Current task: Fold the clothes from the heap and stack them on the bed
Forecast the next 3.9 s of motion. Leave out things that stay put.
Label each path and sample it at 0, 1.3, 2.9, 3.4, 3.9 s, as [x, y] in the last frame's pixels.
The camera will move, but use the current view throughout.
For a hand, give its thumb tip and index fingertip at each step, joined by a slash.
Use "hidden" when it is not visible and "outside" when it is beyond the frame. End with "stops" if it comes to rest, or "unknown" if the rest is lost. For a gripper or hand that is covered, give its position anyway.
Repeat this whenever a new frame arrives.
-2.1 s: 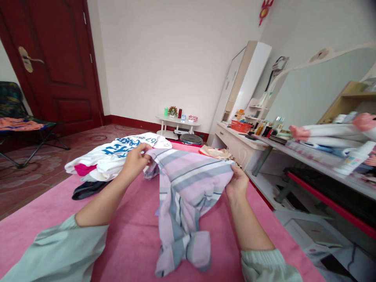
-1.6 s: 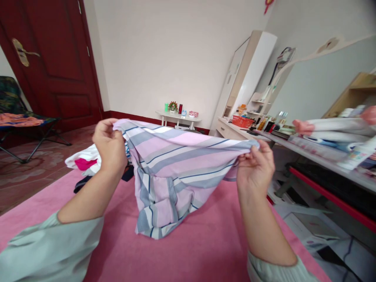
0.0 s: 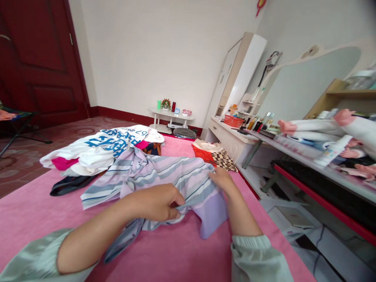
lilac and grey striped dress: [167, 180] hidden [161, 231] [165, 226] [168, 172]
right hand: [208, 174]/[209, 176] [169, 185]/[167, 178] [225, 205]/[221, 198] [233, 201]/[234, 202] [244, 148]/[245, 143]

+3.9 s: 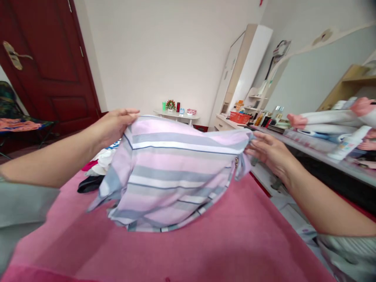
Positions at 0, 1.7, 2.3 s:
lilac and grey striped dress: [176, 171] [195, 179] [187, 173]
right hand: [250, 146]/[250, 140] [241, 171]/[243, 168] [219, 201]/[216, 200]

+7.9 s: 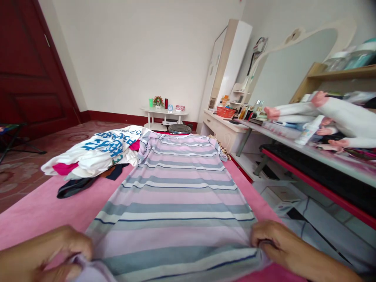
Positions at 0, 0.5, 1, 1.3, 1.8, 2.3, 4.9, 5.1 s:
lilac and grey striped dress: [179, 196] [175, 178] [175, 178] [175, 178] [181, 178] [175, 180] [178, 176] [178, 176]
right hand: [264, 242]/[261, 250] [229, 177]/[224, 169] [208, 170]/[205, 163] [204, 170]/[203, 163] [229, 150]/[229, 151] [207, 157]/[209, 151] [244, 186]/[239, 189] [238, 190]/[236, 190]

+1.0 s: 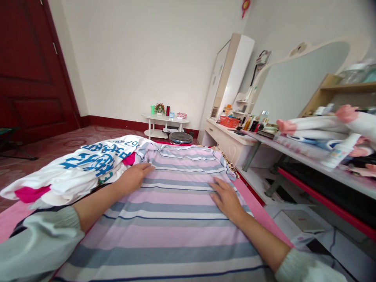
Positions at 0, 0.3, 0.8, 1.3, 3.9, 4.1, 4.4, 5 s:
left hand: [142, 175]/[155, 168] [134, 170]/[144, 167] [134, 174]/[143, 168] [134, 176]/[143, 168] [105, 217]/[105, 218] [114, 217]/[111, 212] [122, 222]/[125, 202] [148, 266]/[164, 232]
right hand: [215, 194]/[210, 184] [209, 194]/[208, 184] [238, 167]/[237, 168] [212, 174]/[214, 167] [267, 227]/[258, 227] [258, 229]/[253, 226] [256, 221]/[253, 212] [230, 268]/[222, 227]

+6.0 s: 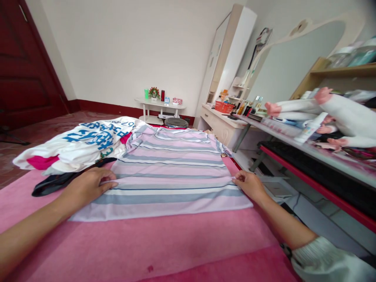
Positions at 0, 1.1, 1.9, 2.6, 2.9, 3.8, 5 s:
lilac and grey striped dress: [175, 172] [170, 171] [160, 163] [167, 166] [180, 168] [183, 162] [176, 162]
left hand: [118, 183]/[115, 182] [92, 193]/[92, 189] [104, 192]/[94, 196] [114, 187]/[116, 185] [152, 192]/[160, 184] [169, 193]/[173, 180] [160, 186]/[169, 176]
right hand: [235, 181]/[236, 181] [199, 195]/[197, 193] [129, 139]/[128, 137] [169, 124]/[168, 122] [185, 138]/[184, 137] [187, 135]/[184, 133] [169, 126]/[173, 121]

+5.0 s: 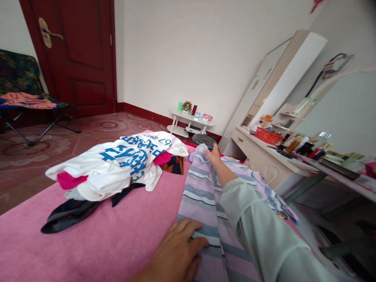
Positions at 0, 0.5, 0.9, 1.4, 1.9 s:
lilac and grey striped dress: [216, 213] [224, 214] [228, 214] [237, 226] [261, 259]
left hand: [195, 263]/[210, 246] [200, 273]/[216, 253] outside/[222, 265] outside/[222, 279] outside
right hand: [206, 151]/[211, 145] [222, 166]/[223, 166] [227, 166]/[231, 165] [243, 186]/[237, 177] outside

